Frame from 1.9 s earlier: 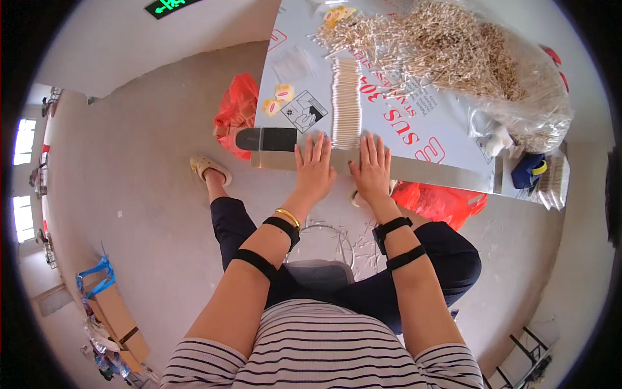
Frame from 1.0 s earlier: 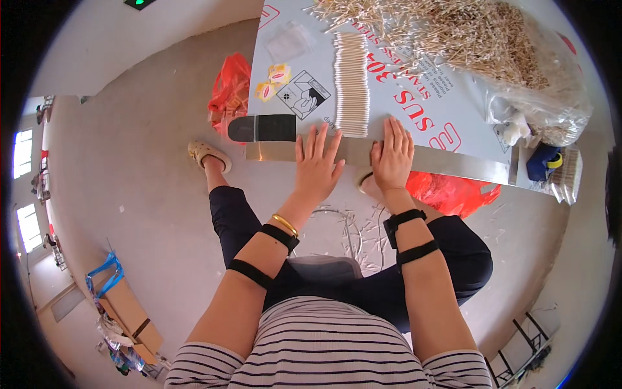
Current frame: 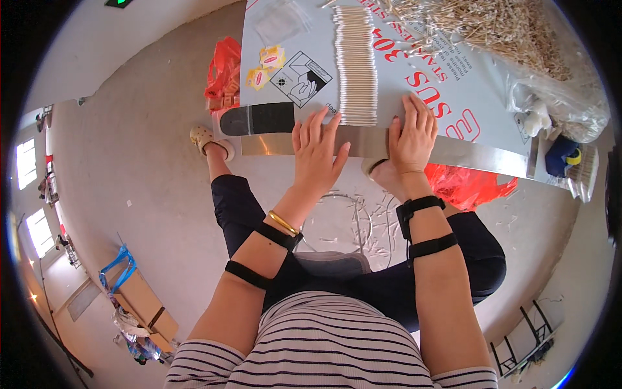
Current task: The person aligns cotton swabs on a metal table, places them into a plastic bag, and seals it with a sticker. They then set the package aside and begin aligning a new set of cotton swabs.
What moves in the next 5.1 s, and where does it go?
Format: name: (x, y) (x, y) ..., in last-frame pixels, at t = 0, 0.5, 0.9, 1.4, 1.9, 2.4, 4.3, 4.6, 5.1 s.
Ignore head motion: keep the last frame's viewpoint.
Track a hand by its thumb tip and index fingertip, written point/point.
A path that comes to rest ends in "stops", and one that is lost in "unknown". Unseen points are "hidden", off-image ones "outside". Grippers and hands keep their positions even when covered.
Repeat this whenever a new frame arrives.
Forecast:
left hand: (346, 144)/(337, 116) (346, 145)/(340, 116) (357, 155)/(361, 126) (354, 152)/(355, 125) (354, 144)/(352, 115) (355, 139)/(350, 110) (358, 123)/(351, 94) stops

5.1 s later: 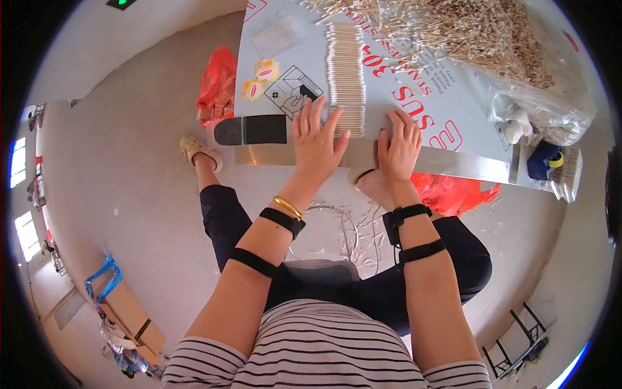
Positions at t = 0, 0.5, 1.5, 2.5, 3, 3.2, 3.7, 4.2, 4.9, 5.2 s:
bunch of cotton swabs: (350, 122) (351, 123) (346, 122) (340, 125) (273, 127) (270, 125) (264, 129) stops
left hand: (347, 132)/(340, 109) (346, 133)/(339, 107) (345, 135)/(338, 106) (242, 136)/(232, 108) (235, 139)/(235, 106) (244, 143)/(246, 112) (263, 154)/(251, 126) (267, 158)/(256, 131) (269, 161)/(258, 130) (249, 131)/(238, 105)
right hand: (386, 131)/(393, 110) (370, 116)/(360, 104) unknown

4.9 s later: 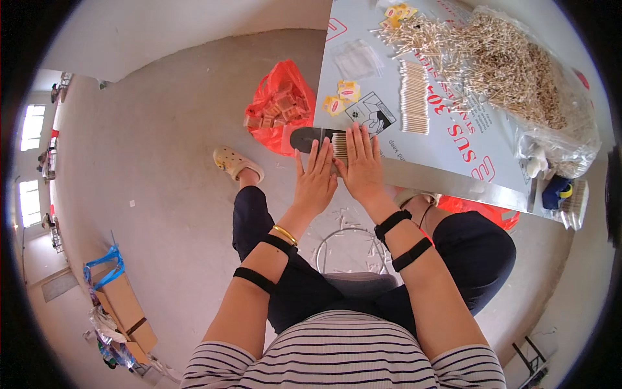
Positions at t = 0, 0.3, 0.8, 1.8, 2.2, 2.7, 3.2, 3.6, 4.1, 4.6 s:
bunch of cotton swabs: (344, 146) (344, 146) (343, 146) (342, 147) (341, 146) (342, 146) (340, 146) (339, 146) (334, 143) (324, 143)
yellow paper label: (333, 105) (333, 105) (328, 104) (337, 141) (338, 142) (339, 142) (337, 143) (337, 143) (333, 140) (322, 139)
left hand: (333, 175)/(328, 145) (321, 144)/(316, 116) (323, 100)/(310, 99) (328, 142)/(317, 129) (312, 156)/(318, 123) (311, 156)/(323, 127) stops

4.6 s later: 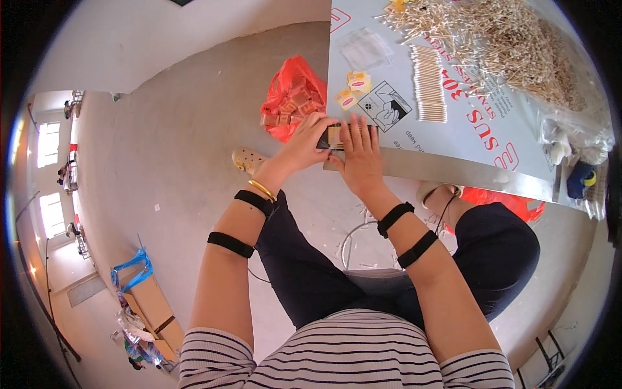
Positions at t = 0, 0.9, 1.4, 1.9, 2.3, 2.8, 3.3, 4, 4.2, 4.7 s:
bunch of cotton swabs: (339, 137) (331, 137) stops
left hand: (326, 149)/(335, 122) (305, 126)/(318, 133) (313, 128)/(319, 135) (320, 128)/(323, 133) stops
right hand: (329, 157)/(345, 120) (340, 161)/(363, 124) (328, 162)/(353, 124) stops

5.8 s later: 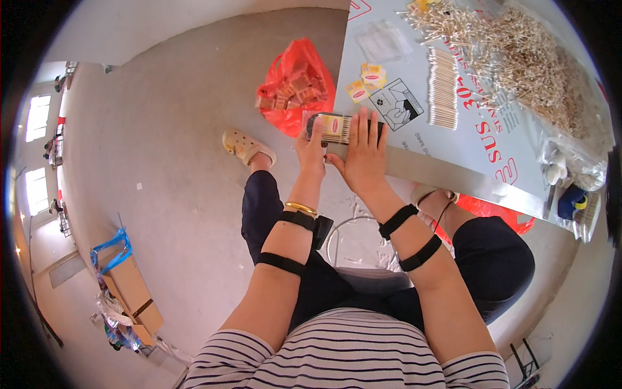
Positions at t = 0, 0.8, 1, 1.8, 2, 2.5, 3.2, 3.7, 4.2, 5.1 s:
left hand: (320, 118)/(324, 119) (314, 114)/(323, 124) (315, 114)/(323, 122) (315, 127)/(322, 134) (307, 144)/(302, 147) (423, 137)/(424, 114) (423, 142)/(433, 119) (424, 143)/(431, 119) (427, 142)/(431, 111) (426, 144)/(429, 112)

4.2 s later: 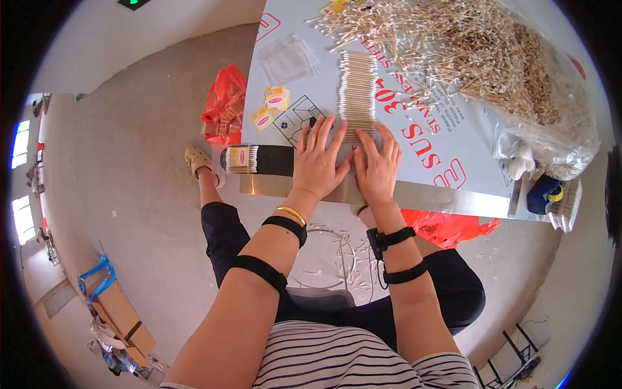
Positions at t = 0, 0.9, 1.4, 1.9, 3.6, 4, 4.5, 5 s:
bunch of cotton swabs: (357, 128) (357, 128) (353, 128) (351, 134) (351, 139) (290, 155) (272, 159) (261, 159)
left hand: (346, 156)/(345, 122) (345, 157)/(343, 123) (345, 158)/(340, 123) (347, 159)/(344, 123) (224, 158)/(219, 140) (218, 144)/(218, 143) (239, 134)/(250, 147) (236, 134)/(249, 144)
right hand: (357, 148)/(360, 130) (354, 136)/(358, 117) (354, 133)/(358, 115) (358, 133)/(357, 119) (336, 154)/(362, 119) (285, 170)/(306, 131) (266, 176)/(289, 137) (254, 176)/(278, 138)

